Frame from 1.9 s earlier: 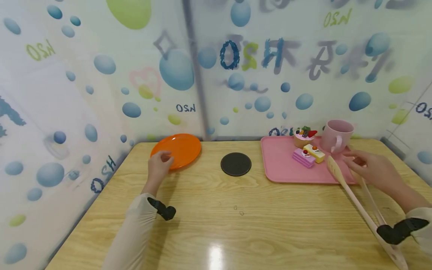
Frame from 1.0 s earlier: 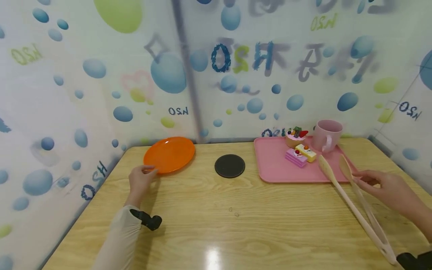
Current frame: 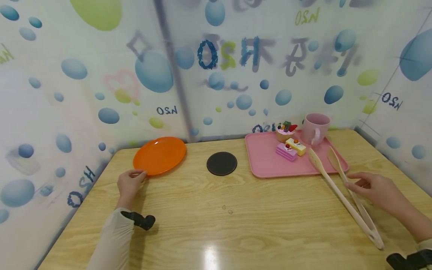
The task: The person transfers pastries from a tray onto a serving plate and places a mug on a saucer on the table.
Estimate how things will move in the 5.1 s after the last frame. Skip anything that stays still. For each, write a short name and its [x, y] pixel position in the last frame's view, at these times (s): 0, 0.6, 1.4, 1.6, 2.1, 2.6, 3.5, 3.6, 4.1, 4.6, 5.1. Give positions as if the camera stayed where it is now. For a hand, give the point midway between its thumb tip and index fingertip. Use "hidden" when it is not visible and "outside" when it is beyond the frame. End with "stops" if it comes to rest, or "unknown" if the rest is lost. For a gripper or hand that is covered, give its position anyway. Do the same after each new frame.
cream serving tongs: [342, 194] [341, 192] [339, 191] [339, 189] [342, 185] [343, 183] [336, 182] [336, 182] [329, 179] [324, 175] [322, 174]
right hand: [343, 180] [340, 183] [337, 183] [338, 183] [343, 183] [345, 180] [336, 181] [336, 180] [329, 178] [321, 173] [320, 174]

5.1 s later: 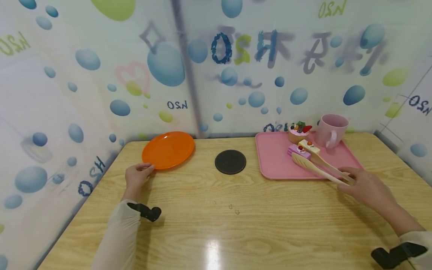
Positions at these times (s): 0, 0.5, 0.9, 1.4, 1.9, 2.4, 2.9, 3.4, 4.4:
cream serving tongs: [337, 180] [336, 177] [337, 177] [337, 177] [341, 177] [337, 176] [327, 173] [315, 170] [299, 164]
pink layered cake slice: [298, 151] [298, 152] [299, 152] [299, 151] [303, 151] [297, 151] [288, 148] [278, 147] [262, 144]
right hand: [335, 179] [335, 178] [335, 178] [335, 178] [339, 177] [336, 176] [326, 174] [315, 170] [299, 166]

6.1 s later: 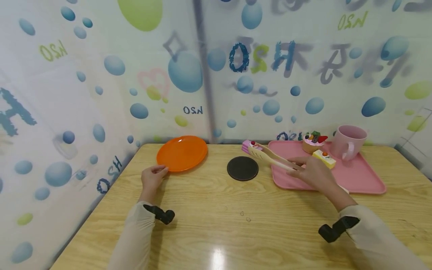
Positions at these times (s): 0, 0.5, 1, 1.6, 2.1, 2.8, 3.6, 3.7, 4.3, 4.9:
cream serving tongs: [283, 165] [277, 162] [271, 163] [259, 164] [251, 165] [242, 163] [234, 160] [233, 160] [230, 159] [225, 156]
pink layered cake slice: [252, 147] [246, 145] [240, 148] [228, 149] [220, 151] [212, 149] [206, 148] [205, 147] [202, 146] [198, 145]
right hand: [285, 166] [279, 164] [273, 164] [260, 164] [251, 165] [242, 163] [234, 160] [234, 159] [230, 158] [225, 156]

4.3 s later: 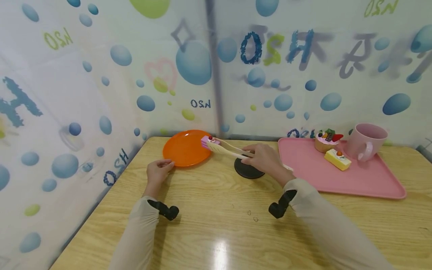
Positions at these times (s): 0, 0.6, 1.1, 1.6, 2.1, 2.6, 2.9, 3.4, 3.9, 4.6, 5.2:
cream serving tongs: [238, 155] [233, 152] [228, 151] [228, 152] [224, 152] [223, 151] [221, 150] [219, 152] [220, 152] [229, 149] [242, 147]
pink layered cake slice: [209, 142] [206, 140] [202, 139] stops
right hand: [238, 155] [233, 152] [228, 151] [227, 151] [222, 151] [220, 150] [218, 150] [217, 150] [219, 150] [228, 148] [240, 145]

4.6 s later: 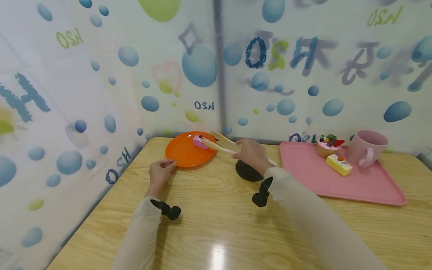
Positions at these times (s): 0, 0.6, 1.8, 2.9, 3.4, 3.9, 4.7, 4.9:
cream serving tongs: [232, 151] [244, 150] [264, 150] [276, 160] [282, 162] [287, 166] [300, 172] [303, 173]
right hand: [230, 150] [242, 147] [264, 148] [276, 160] [281, 159] [287, 164] [299, 169] [302, 170]

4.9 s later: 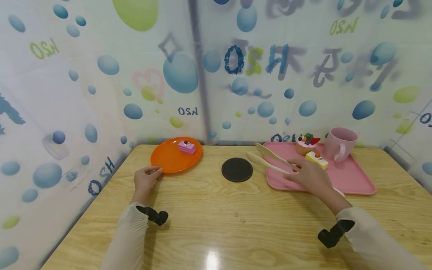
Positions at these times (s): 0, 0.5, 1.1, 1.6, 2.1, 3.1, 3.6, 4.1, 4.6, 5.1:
cream serving tongs: [283, 171] [289, 175] [303, 175] [313, 175] [324, 175] [347, 181] [356, 188] [360, 193] [364, 196] [361, 194]
right hand: [283, 168] [287, 170] [300, 170] [311, 172] [322, 170] [345, 177] [354, 182] [363, 190] [367, 193] [363, 190]

